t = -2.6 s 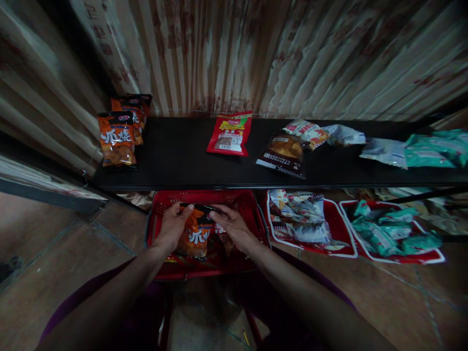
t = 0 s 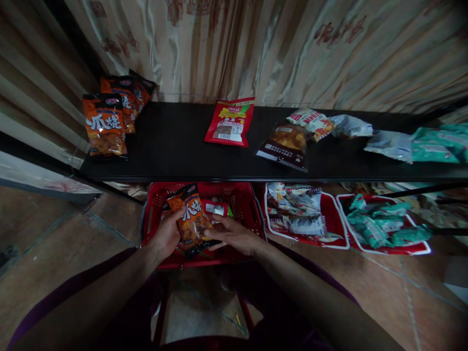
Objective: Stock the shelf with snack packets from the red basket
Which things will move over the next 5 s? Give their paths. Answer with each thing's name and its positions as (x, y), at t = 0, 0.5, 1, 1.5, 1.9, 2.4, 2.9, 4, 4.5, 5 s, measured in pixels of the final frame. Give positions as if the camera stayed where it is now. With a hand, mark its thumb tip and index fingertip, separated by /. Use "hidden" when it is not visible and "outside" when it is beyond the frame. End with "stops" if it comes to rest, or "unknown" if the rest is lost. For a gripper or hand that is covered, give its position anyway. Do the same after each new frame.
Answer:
orange and black snack packet: (191, 219) (188, 220) (184, 217) (186, 219) (187, 217) (181, 218) (182, 219) (181, 220) (181, 225) (183, 230)
left hand: (189, 207)/(194, 205) (183, 206)/(185, 203) (175, 203)/(176, 203) (176, 203)/(181, 202) (174, 203)/(179, 203) (170, 203)/(174, 204) (170, 203)/(174, 205) (171, 198)/(175, 201) (166, 198)/(171, 200) (174, 202)/(173, 201)
right hand: (206, 233)/(200, 219) (204, 235)/(200, 229) (200, 226)/(202, 225) (195, 234)/(198, 231) (197, 232)/(202, 230) (198, 237)/(200, 230) (196, 237)/(198, 230) (195, 248)/(188, 250) (191, 259)/(184, 258) (207, 208)/(208, 204)

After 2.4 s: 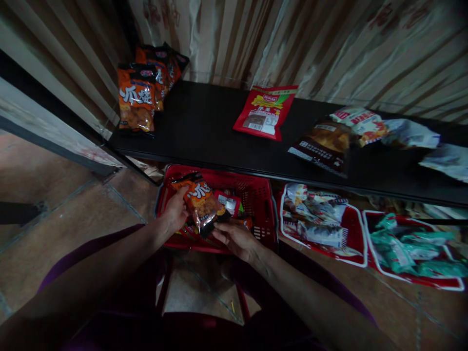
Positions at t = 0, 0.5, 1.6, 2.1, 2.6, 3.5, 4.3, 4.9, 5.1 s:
orange and black snack packet: (199, 204) (200, 205) (198, 206) (198, 210) (200, 215) (216, 223) (214, 221) (201, 203) (201, 202)
left hand: (188, 187)/(192, 188) (189, 188)/(192, 190) (191, 182)/(194, 186) (187, 182)/(190, 185) (194, 187)/(193, 186) (206, 193)/(209, 196) (214, 212)/(216, 209) (195, 196)/(198, 194) (197, 197)/(199, 195)
right hand: (213, 225)/(216, 218) (213, 224)/(215, 218) (209, 235)/(203, 235) (205, 244)/(197, 242) (228, 198)/(228, 194) (230, 193)/(230, 192) (229, 192)/(231, 189) (216, 218)/(216, 205) (218, 214)/(223, 197)

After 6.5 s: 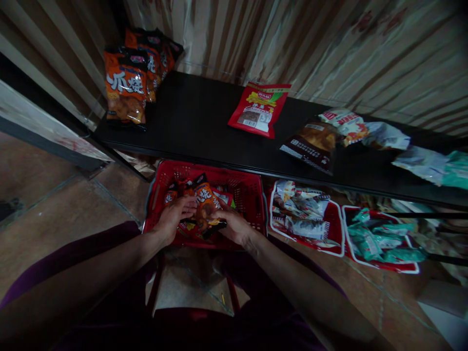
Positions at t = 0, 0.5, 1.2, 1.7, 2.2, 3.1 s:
orange and black snack packet: (205, 204) (200, 208) (190, 199) (136, 113) (102, 77) (114, 93)
left hand: (189, 198)/(198, 200) (187, 206)/(188, 205) (181, 209)/(178, 197) (118, 130)/(115, 109) (99, 103)/(83, 81) (109, 109)/(95, 95)
right hand: (212, 217)/(209, 201) (212, 217)/(205, 209) (193, 218)/(194, 200) (120, 136)/(138, 115) (91, 96)/(109, 84) (128, 100)/(133, 90)

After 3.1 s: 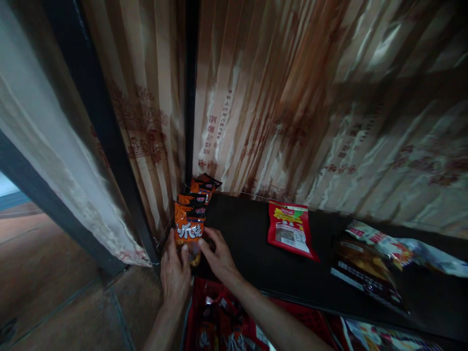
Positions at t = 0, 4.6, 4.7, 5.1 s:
left hand: (185, 245)/(173, 230) (197, 245)/(174, 226) stops

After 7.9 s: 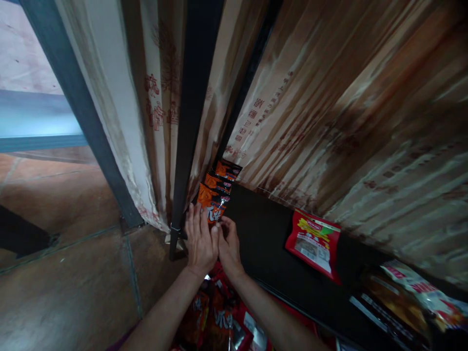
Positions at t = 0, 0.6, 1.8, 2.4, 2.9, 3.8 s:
right hand: (218, 224)/(221, 218) (212, 222)/(218, 214) (208, 219)/(216, 212) (226, 212)/(226, 206) (226, 210)/(222, 204) (240, 186)/(235, 180)

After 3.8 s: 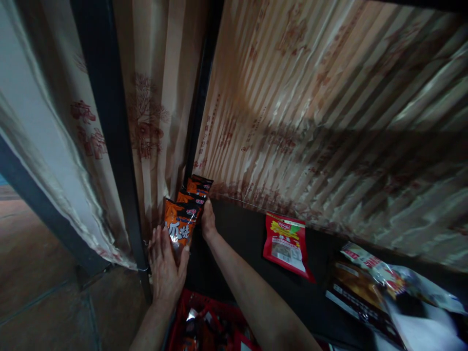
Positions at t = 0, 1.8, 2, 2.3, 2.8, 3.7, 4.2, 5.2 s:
left hand: (185, 247)/(166, 226) outside outside outside/(212, 349) outside outside outside outside
right hand: (210, 201)/(205, 195) outside outside outside outside outside outside outside

